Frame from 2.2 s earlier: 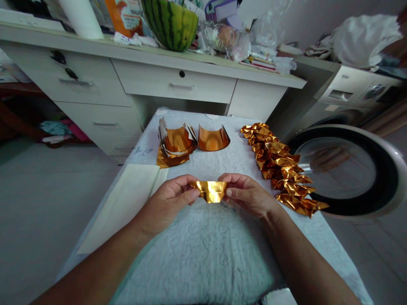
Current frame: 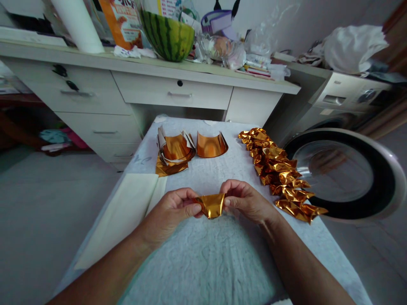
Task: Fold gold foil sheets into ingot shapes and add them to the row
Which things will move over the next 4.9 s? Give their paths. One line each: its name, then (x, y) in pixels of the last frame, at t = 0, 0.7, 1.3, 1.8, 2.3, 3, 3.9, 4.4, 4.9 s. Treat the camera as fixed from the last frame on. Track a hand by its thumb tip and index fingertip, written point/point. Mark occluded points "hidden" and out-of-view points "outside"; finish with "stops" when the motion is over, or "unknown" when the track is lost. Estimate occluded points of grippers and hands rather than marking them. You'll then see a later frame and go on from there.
gold foil ingot: (212, 205) (213, 203) (212, 195) (205, 196) (205, 196) (206, 194) (267, 139) hidden hidden
left hand: (205, 205)/(201, 205) (205, 206)/(202, 204) (199, 208)/(206, 204) (196, 197)/(198, 194) (195, 196)/(199, 193) (196, 194)/(199, 187) (197, 205)/(201, 189) stops
right hand: (224, 202)/(224, 197) (224, 201)/(225, 195) (217, 189)/(223, 192) (214, 197)/(217, 197) (215, 198)/(217, 197) (216, 195)/(219, 194) (274, 140)/(271, 138) (280, 131)/(275, 127) (238, 143)/(235, 146)

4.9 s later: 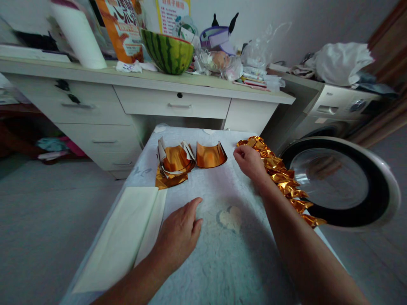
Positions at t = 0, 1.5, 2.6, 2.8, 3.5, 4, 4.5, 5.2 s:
gold foil sheet: (210, 156) (212, 157) (212, 158) (214, 162) (215, 178) (216, 185) (224, 193) (204, 216)
left hand: (197, 219)/(202, 202) (197, 220)/(202, 203) (198, 220)/(204, 204) (198, 220)/(204, 204) (198, 207)/(187, 187) (199, 204)/(191, 188) (196, 201)/(197, 190) (192, 203)/(179, 181)
right hand: (237, 154)/(234, 157) (230, 160)/(229, 162) (228, 160)/(227, 163) (230, 165)/(228, 166) (237, 182)/(239, 187) (239, 182)/(241, 181) (241, 190)/(238, 186) (230, 230)/(222, 231)

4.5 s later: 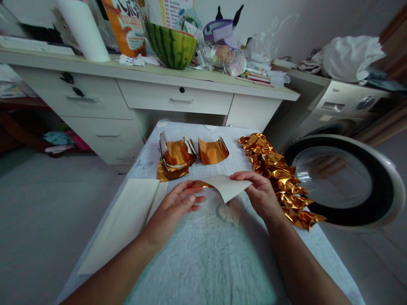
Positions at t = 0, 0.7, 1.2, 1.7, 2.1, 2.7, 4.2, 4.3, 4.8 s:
gold foil sheet: (224, 186) (204, 208) (209, 205) (209, 213) (208, 202) (207, 202) (208, 206) stops
left hand: (196, 192)/(197, 183) (192, 196)/(180, 174) (200, 205)/(183, 176) (191, 210)/(200, 196) (201, 202)/(204, 196) (198, 202)/(200, 203) (197, 194)/(195, 202) stops
right hand: (241, 184)/(239, 179) (229, 221)/(221, 222) (228, 207)/(221, 207) (230, 218)/(223, 218) (222, 201)/(224, 211) (219, 195)/(224, 189) (221, 192)/(222, 200) stops

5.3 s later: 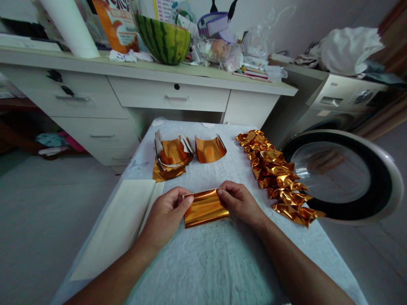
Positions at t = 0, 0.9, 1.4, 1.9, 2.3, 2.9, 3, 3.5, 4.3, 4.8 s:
left hand: (194, 196)/(192, 202) (193, 197)/(192, 203) (193, 200)/(192, 206) (192, 200)/(192, 205) (191, 200)/(192, 206) (189, 201)/(189, 203) (189, 199)/(191, 195) (209, 218)/(213, 212) (215, 230)/(217, 209) (215, 236)/(217, 208)

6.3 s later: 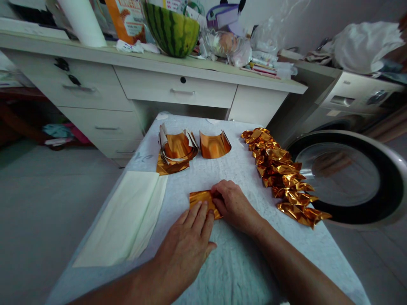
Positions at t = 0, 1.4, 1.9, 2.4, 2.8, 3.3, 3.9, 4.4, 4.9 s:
left hand: (215, 243)/(212, 214) (192, 248)/(195, 226) (190, 249)/(194, 225) (206, 227)/(207, 211) (206, 222)/(209, 209) (204, 217)/(207, 212) (199, 209)/(202, 216) (197, 205)/(199, 211) (196, 206)/(195, 212)
right hand: (217, 199)/(212, 196) (213, 219)/(212, 196) (228, 214)/(224, 183) (231, 208)/(226, 184) (225, 224)/(221, 207) (225, 211)/(221, 210) (221, 208)/(218, 212) (221, 204)/(220, 210) (222, 203)/(220, 206)

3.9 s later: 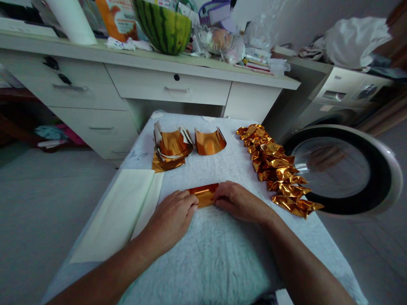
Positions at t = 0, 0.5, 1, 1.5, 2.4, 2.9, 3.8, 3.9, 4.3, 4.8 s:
left hand: (195, 204)/(198, 211) (193, 201)/(195, 207) (192, 202)/(191, 207) (190, 203)/(190, 209) (190, 203)/(192, 205) (191, 202)/(194, 206) (191, 202)/(194, 205) (191, 202)/(194, 205) (192, 202)/(200, 200) (191, 202)/(195, 203)
right hand: (216, 202)/(214, 206) (216, 198)/(216, 204) (218, 198)/(216, 201) (218, 200)/(217, 196) (220, 199)/(217, 190) (221, 200)/(218, 191) (220, 198)/(217, 186) (221, 199)/(217, 185) (220, 198)/(220, 184) (218, 196)/(215, 201)

